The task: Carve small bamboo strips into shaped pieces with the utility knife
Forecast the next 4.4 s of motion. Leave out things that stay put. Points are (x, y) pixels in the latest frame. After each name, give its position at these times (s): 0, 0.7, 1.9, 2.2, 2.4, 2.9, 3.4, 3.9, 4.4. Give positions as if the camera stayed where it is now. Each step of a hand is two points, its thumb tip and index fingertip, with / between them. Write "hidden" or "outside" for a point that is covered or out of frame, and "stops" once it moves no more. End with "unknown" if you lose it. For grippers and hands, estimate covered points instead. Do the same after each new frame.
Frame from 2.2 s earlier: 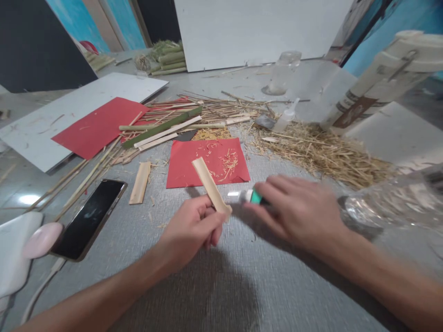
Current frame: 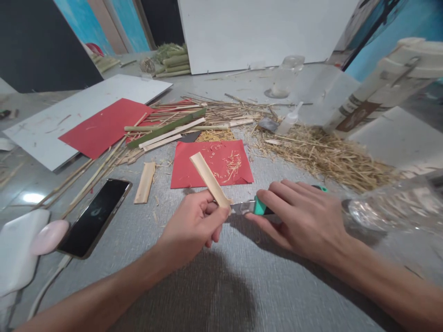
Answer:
short flat bamboo strip with a shaped end: (210, 181) (215, 184) (219, 187) (226, 194) (228, 192) (225, 192) (238, 194) (235, 208) (237, 202)
green and black utility knife: (266, 206) (262, 209) (289, 178) (289, 177) (288, 178) (285, 182) (289, 186) (279, 210) (282, 218)
left hand: (234, 213)/(230, 223) (236, 211)/(232, 218) (239, 215)/(226, 227) (243, 225)/(236, 226) (241, 227)/(234, 218) (241, 217)/(233, 218) (239, 210)/(234, 230) (239, 216)/(240, 198) (224, 202)/(225, 187)
right hand: (254, 202)/(271, 200) (248, 216)/(260, 209) (274, 177)/(283, 186) (273, 177)/(281, 186) (272, 178)/(281, 187) (269, 182)/(278, 190) (269, 189)/(278, 190) (268, 203)/(260, 201) (272, 207)/(268, 215)

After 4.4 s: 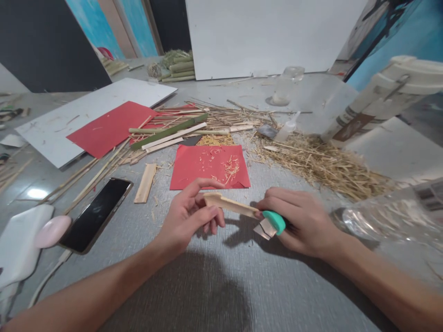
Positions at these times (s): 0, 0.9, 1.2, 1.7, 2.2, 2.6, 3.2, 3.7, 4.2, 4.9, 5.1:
short flat bamboo strip with a shaped end: (232, 205) (236, 198) (228, 209) (220, 213) (228, 210) (228, 216) (218, 204) (227, 214) (227, 217) stops
green and black utility knife: (275, 222) (279, 220) (265, 234) (265, 223) (263, 240) (261, 253) (263, 219) (247, 227) (254, 212) (254, 208) (253, 215)
left hand: (220, 205)/(222, 190) (217, 199)/(218, 202) (216, 196)/(213, 205) (212, 188)/(214, 189) (208, 191)/(216, 185) (226, 209)/(224, 196) (221, 193)/(225, 212) (229, 207)/(226, 242) (234, 217)/(229, 241) (248, 250)/(262, 259) (244, 250)/(243, 274)
right hand: (266, 212)/(261, 219) (267, 211)/(266, 220) (251, 228)/(252, 228) (252, 229)/(257, 223) (249, 238)/(254, 233) (239, 254)/(251, 249) (245, 236)/(253, 218) (238, 246)/(237, 217) (246, 223)/(244, 206) (246, 215)/(243, 202) (243, 225)/(242, 206)

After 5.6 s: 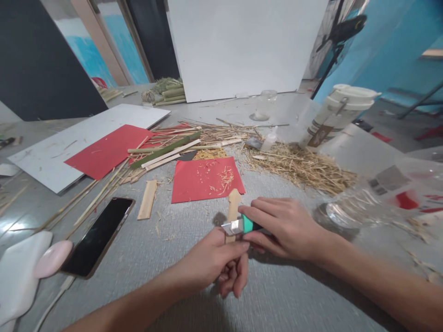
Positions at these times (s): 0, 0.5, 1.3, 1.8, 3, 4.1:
short flat bamboo strip with a shaped end: (233, 218) (231, 220) (227, 211) (226, 211) (223, 204) (227, 213)
green and black utility knife: (251, 224) (254, 207) (249, 212) (248, 214) (245, 216) (254, 204)
left hand: (253, 243)/(248, 276) (246, 233)/(258, 251) (242, 228)/(247, 248) (239, 225)/(232, 258) (233, 218)/(224, 253) (233, 221)/(239, 233)
right hand: (245, 237)/(240, 216) (246, 214)/(247, 203) (242, 218)/(246, 210) (240, 223)/(250, 220) (238, 221)/(248, 218) (245, 210)/(257, 210)

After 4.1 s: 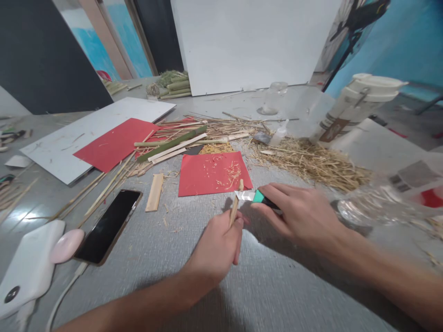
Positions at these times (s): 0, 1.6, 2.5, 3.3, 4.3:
short flat bamboo strip with a shaped end: (235, 207) (233, 210) (231, 206) (232, 206) (231, 198)
green and black utility knife: (263, 198) (255, 207) (256, 212) (269, 221) (262, 219)
left hand: (241, 215)/(247, 228) (231, 215)/(221, 226) (229, 211)/(220, 225) (230, 214)/(220, 225) (230, 203)/(224, 211)
right hand: (254, 204)/(266, 205) (265, 216)/(248, 206) (275, 222)/(249, 209) (255, 216)/(248, 208) (248, 206)/(245, 193)

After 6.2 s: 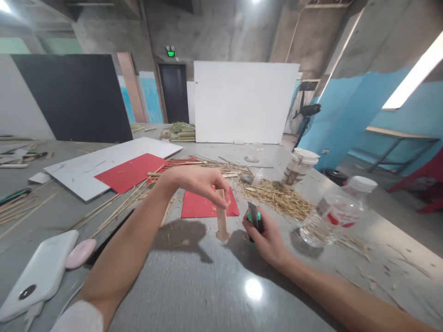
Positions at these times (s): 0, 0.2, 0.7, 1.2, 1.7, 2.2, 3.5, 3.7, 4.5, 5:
short flat bamboo strip with a shaped end: (221, 216) hidden outside (241, 285) (236, 329) (222, 317) outside stops
green and black utility knife: (255, 220) (251, 218) (251, 211) (252, 209) (252, 209) (252, 208) (251, 208) (251, 208) (250, 214) (255, 215)
left hand: (228, 208)/(223, 211) (227, 208)/(219, 206) (230, 210)/(222, 207) (229, 203)/(223, 204) (230, 207)/(222, 207) (227, 207)/(219, 207) (163, 199)/(159, 191) unknown
right hand: (244, 220)/(247, 225) (242, 217)/(246, 223) (240, 211)/(243, 216) (239, 213)/(241, 205) (240, 213)/(241, 205) (239, 215)/(241, 205) (238, 215)/(239, 205) (239, 215)/(240, 206) (240, 217)/(248, 222) (242, 216)/(255, 224)

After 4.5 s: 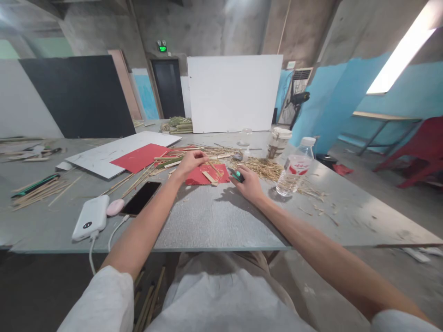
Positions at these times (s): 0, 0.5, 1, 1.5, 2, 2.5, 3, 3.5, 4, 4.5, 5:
short flat bamboo strip with a shaped end: (210, 177) (210, 177) (210, 177) (210, 177) (210, 177) (210, 177) (210, 177) (214, 181) (220, 172) (220, 163) (220, 163)
thin bamboo sliver: (212, 166) (215, 175) (215, 176) (214, 175) (213, 174) (213, 175) (212, 175) hidden hidden hidden hidden
left hand: (211, 160)/(209, 164) (220, 184)/(221, 176) (215, 187)/(216, 180) unknown

